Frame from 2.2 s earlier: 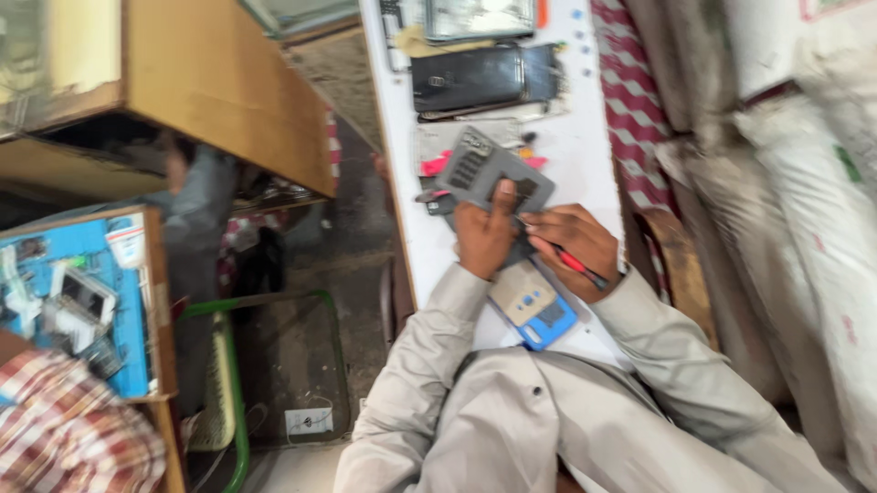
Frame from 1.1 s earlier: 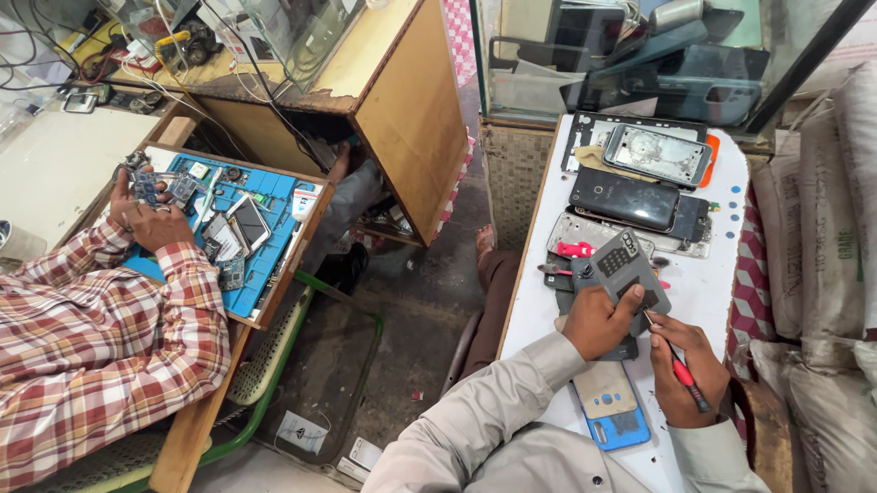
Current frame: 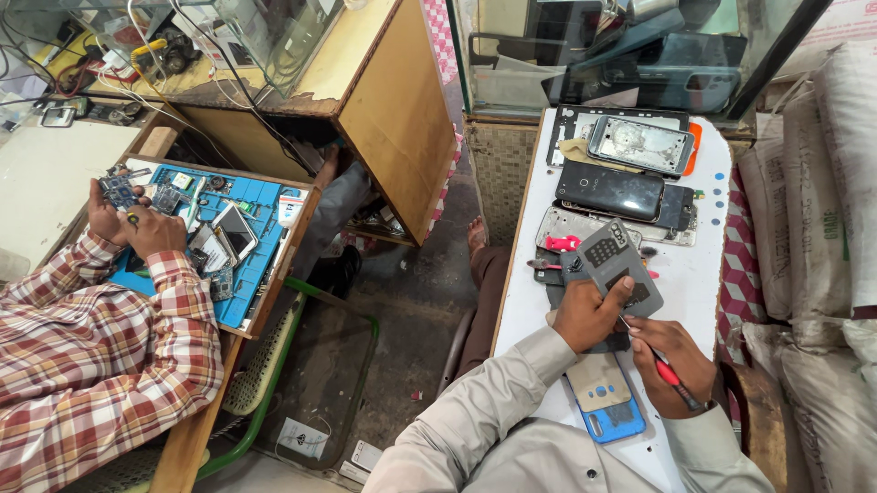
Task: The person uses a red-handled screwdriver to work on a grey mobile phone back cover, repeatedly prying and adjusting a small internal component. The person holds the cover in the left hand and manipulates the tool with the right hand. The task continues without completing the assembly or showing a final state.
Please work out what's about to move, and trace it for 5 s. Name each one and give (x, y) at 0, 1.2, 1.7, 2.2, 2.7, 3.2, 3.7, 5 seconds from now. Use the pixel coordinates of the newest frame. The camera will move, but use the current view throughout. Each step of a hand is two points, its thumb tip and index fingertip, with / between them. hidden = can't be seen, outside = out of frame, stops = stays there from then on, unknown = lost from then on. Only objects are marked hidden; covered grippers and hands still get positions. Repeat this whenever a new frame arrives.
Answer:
left hand: (629, 280)/(628, 296) (612, 279)/(608, 296) (610, 279)/(609, 294) (612, 278)/(611, 288) (610, 280)/(610, 295) (611, 281)/(608, 294) (608, 280)/(608, 293) (619, 290)/(622, 293)

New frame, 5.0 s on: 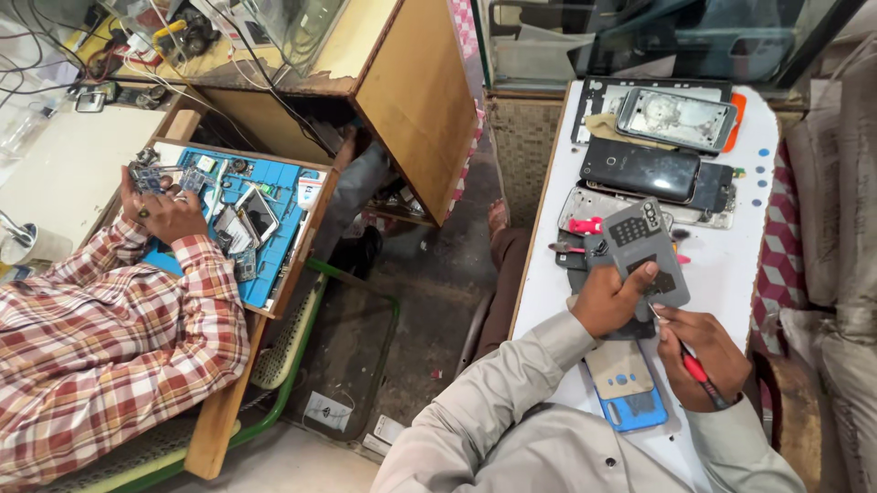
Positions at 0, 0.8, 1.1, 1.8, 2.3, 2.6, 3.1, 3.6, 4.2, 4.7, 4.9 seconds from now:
red-handled screwdriver: (691, 364) (693, 362) (698, 357) (693, 358) (702, 345) (699, 341) (701, 343) (699, 345) (700, 343) (704, 346) (708, 345)
left hand: (652, 267)/(656, 271) (659, 272)/(649, 287) (659, 273)/(647, 291) (661, 273)/(644, 294) (645, 264)/(643, 265) (636, 260)/(637, 274) (641, 266)/(635, 281) (639, 266)/(634, 282) (639, 266)/(631, 284) (647, 274)/(637, 269) (656, 269)/(655, 267)
right hand: (662, 328)/(663, 322) (665, 325)/(669, 316) (670, 321)/(676, 313) (667, 324)/(671, 315) (672, 316)/(682, 302) (667, 312)/(687, 303) (670, 314)/(685, 305) stops

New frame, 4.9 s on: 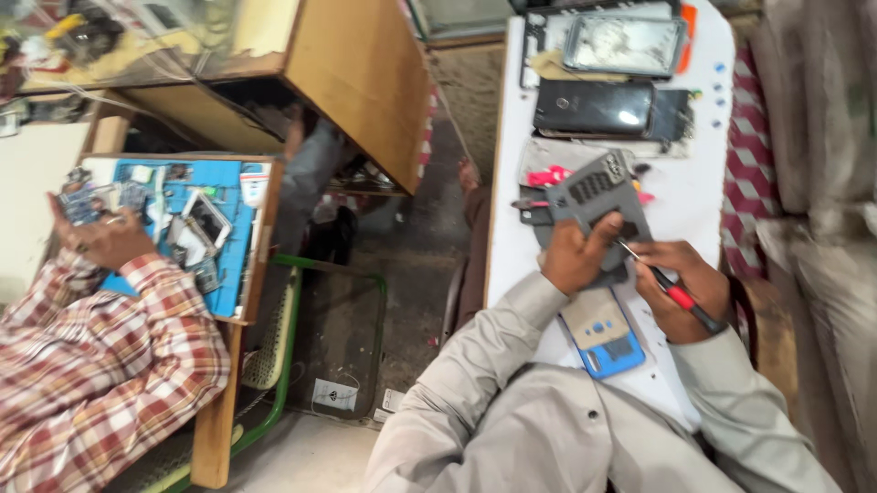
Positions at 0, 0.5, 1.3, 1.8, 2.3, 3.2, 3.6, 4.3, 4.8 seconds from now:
grey phone back cover: (602, 205) (603, 220) (602, 220) (577, 206) (583, 214) stops
left hand: (617, 221)/(618, 219) (620, 231)/(617, 242) (615, 228)/(619, 234) (590, 221)/(591, 232) (600, 227)/(596, 240) stops

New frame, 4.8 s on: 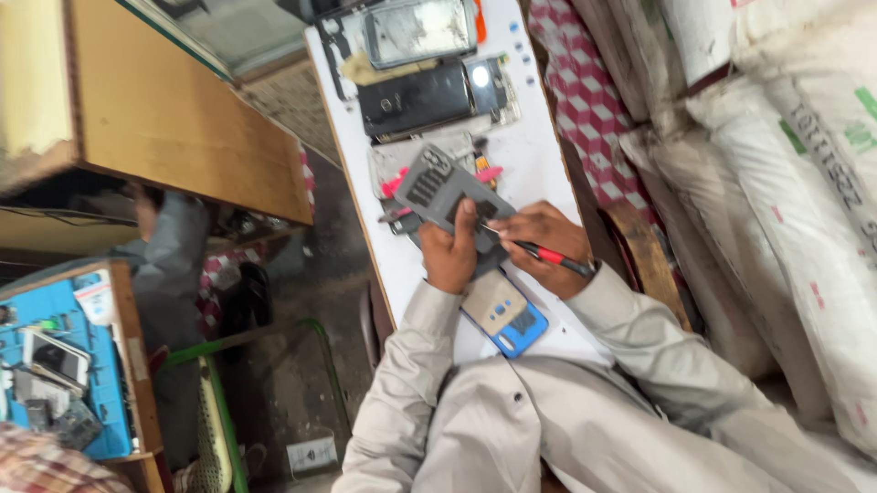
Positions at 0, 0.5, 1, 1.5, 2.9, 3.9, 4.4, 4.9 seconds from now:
red-handled screwdriver: (544, 253) (540, 257) (529, 267) (543, 248) (539, 252) (537, 254) stops
right hand: (508, 245)/(508, 235) (502, 243)/(502, 238) (490, 254)/(489, 253) (505, 238)/(506, 229) (504, 238)/(505, 230) (498, 242)/(501, 234) stops

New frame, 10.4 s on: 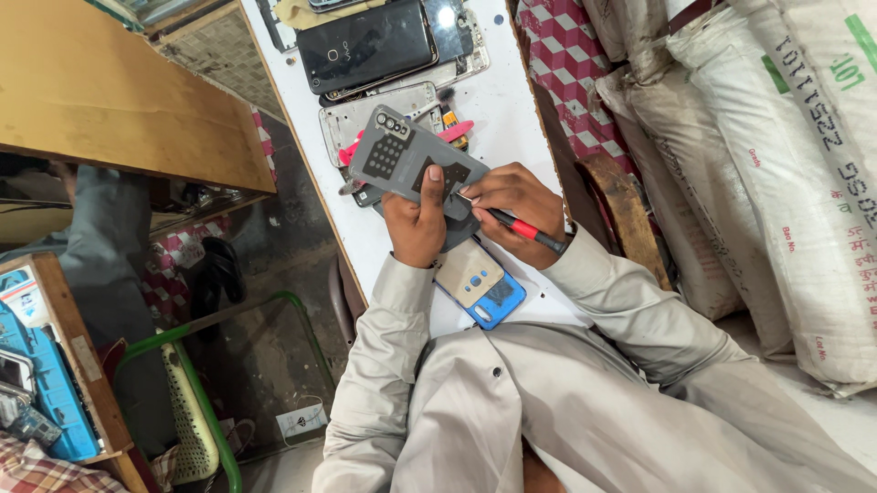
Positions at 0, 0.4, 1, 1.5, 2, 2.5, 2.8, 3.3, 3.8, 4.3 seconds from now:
red-handled screwdriver: (519, 227) (516, 232) (519, 228) (521, 230) (622, 146) (692, 96) (693, 96) (650, 135) (521, 219) (517, 218)
right hand: (479, 210)/(480, 202) (475, 216)/(479, 210) (476, 216)/(479, 207) (474, 217)/(481, 212) (604, 143)/(584, 126) (694, 67)/(662, 64) (709, 66)/(659, 56) (639, 93)/(603, 100) (478, 213)/(475, 201) (476, 209)/(475, 199)

